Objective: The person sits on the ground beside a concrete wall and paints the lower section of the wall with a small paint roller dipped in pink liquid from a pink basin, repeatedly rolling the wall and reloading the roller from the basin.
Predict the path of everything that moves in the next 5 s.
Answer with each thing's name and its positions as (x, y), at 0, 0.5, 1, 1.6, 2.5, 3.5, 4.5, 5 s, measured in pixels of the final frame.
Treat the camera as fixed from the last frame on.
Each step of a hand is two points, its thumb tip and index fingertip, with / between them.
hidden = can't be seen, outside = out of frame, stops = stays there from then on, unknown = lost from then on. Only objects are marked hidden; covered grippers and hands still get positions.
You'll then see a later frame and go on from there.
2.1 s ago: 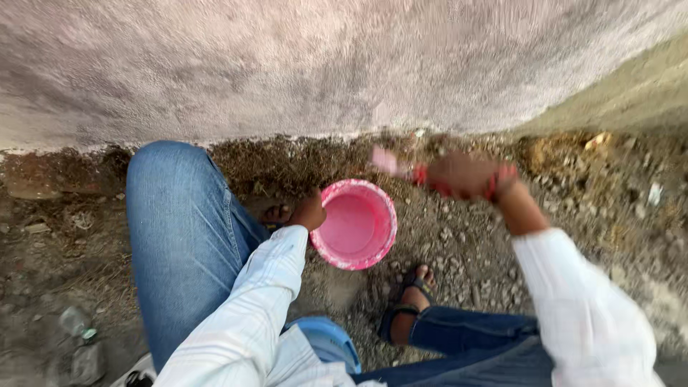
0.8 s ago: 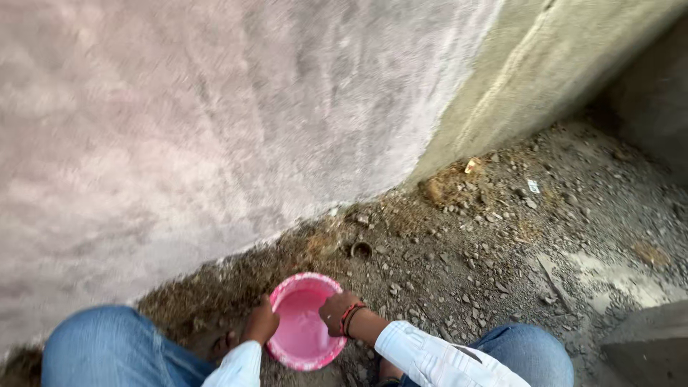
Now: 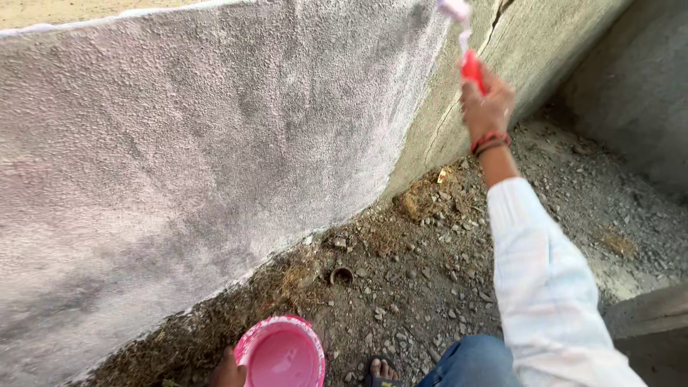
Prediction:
small paint roller with red handle: (467, 48) (457, 57) (426, 124) (424, 116) (421, 144) (423, 134) (381, 192) (378, 192)
pink plastic paint bucket: (279, 357) (279, 354) (278, 357) (275, 360) (270, 368) (270, 373) (268, 378) (268, 380)
left hand: (250, 354)/(229, 324) (253, 352)/(231, 324) (251, 354)/(229, 327) (248, 357)/(225, 330) (242, 365)/(220, 339) (243, 369)/(220, 342) (239, 372)/(216, 348) (238, 374)/(216, 350)
right hand: (467, 79)/(471, 59) (462, 91)/(466, 67) (431, 153)/(433, 133) (420, 137)/(428, 116) (418, 164)/(417, 149) (417, 154)/(420, 140) (373, 203)/(378, 192) (370, 199)/(369, 200)

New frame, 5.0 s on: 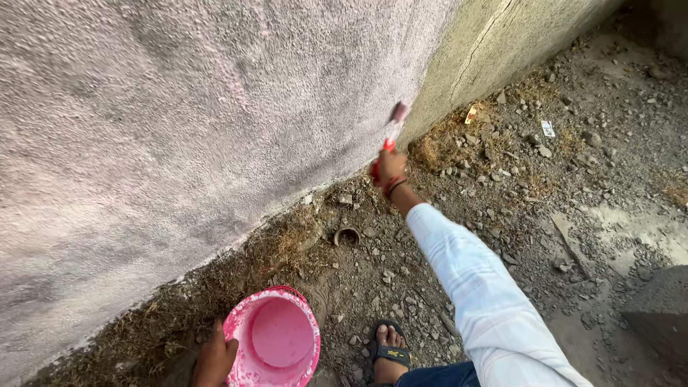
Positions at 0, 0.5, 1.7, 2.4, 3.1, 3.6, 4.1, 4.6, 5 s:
small paint roller with red handle: (390, 139) (397, 141) (385, 161) (387, 165) (377, 175) (370, 173) (310, 182) (328, 181) (286, 198)
pink plastic paint bucket: (271, 339) (272, 339) (272, 346) (274, 352) (273, 353) (274, 348) (280, 338) stops
left hand: (240, 334)/(217, 310) (239, 336)/(217, 315) (236, 341)/(217, 321) (235, 347)/(217, 326) (234, 346)/(216, 328) (238, 336)/(218, 315) (243, 328)/(231, 315) (246, 327)/(232, 313) (244, 328)/(230, 308)
right hand: (380, 148)/(379, 150) (394, 144)/(388, 155) (375, 171)/(372, 175) (382, 171)/(382, 174) (371, 187)/(371, 188) (366, 177)/(366, 182) (301, 200)/(304, 207) (320, 197)/(325, 202) (279, 219)/(290, 217)

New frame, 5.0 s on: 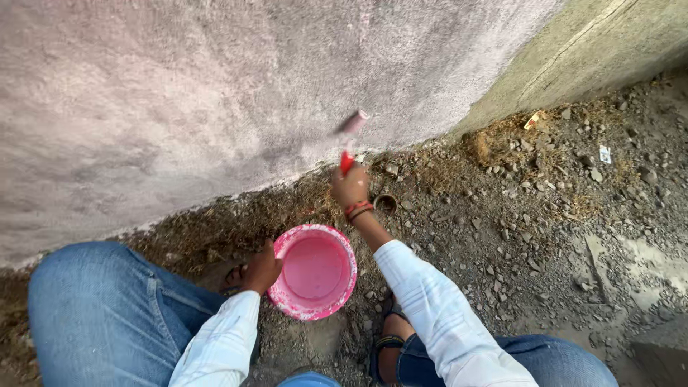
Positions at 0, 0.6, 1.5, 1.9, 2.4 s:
small paint roller with red handle: (347, 151) (359, 149) (346, 146) (341, 134) (343, 209)
right hand: (336, 167)/(345, 169) (354, 156)/(360, 159) (347, 146)/(338, 153) (352, 137)/(338, 147) (352, 213)/(377, 219)

